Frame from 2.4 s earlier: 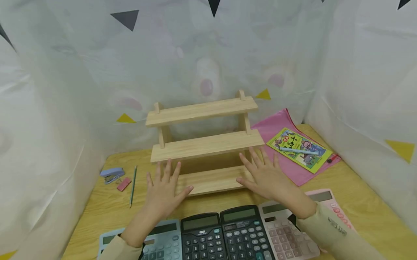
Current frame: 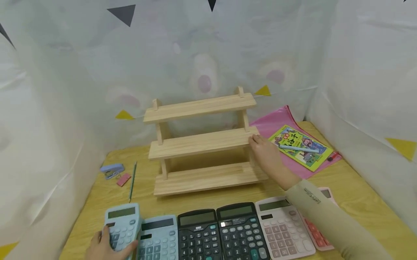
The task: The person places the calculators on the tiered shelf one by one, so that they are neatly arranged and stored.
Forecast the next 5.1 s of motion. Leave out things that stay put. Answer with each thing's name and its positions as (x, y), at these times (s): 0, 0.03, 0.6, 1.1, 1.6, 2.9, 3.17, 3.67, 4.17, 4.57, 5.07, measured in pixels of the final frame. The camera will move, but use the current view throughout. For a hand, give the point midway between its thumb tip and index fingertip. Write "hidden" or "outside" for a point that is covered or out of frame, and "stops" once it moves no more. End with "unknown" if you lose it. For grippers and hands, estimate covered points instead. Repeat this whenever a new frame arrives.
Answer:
light blue calculator: (126, 226) (126, 225) (187, 178) (189, 172) (186, 174) stops
light blue calculator: (158, 242) (158, 242) (158, 242) (158, 242) (158, 242) (159, 241) (157, 240) (151, 241) (154, 231) (220, 189) (228, 171)

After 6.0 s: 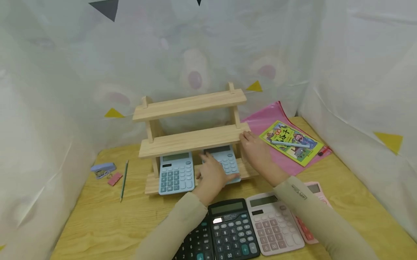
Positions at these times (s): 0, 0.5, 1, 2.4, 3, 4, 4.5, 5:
light blue calculator: (222, 164) (211, 167) stops
pink calculator with coral keys: (309, 219) (309, 219) (309, 219) (307, 210) (306, 201) (215, 131) stops
left hand: (227, 165) (156, 153) (154, 155) (154, 159) stops
right hand: (244, 138) (244, 138) (243, 141) (314, 209) (309, 199) (219, 131) (218, 129) (231, 168)

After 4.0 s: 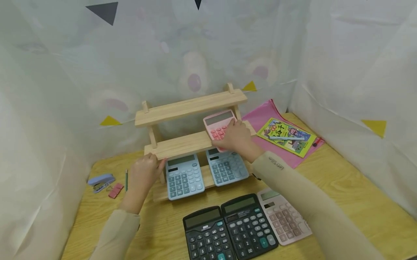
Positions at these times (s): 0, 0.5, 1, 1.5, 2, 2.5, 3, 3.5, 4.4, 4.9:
pale pink calculator: (285, 216) (285, 216) (285, 216) (282, 211) (287, 210) (240, 175) (182, 144) (181, 140) (184, 138) (184, 138)
right hand: (225, 130) (224, 129) (243, 164) (276, 204) (284, 205) (240, 173) (181, 141) (180, 135) (209, 183) (243, 219)

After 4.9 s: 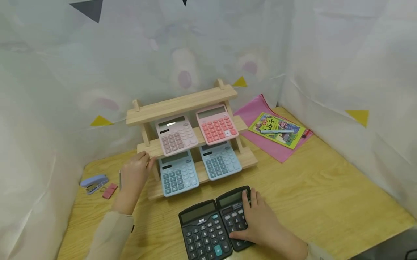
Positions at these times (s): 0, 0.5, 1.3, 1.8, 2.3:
black calculator: (242, 217) (241, 218) (247, 210) (240, 143) (205, 89)
right hand: (238, 212) (238, 215) (246, 213) (243, 144) (208, 88)

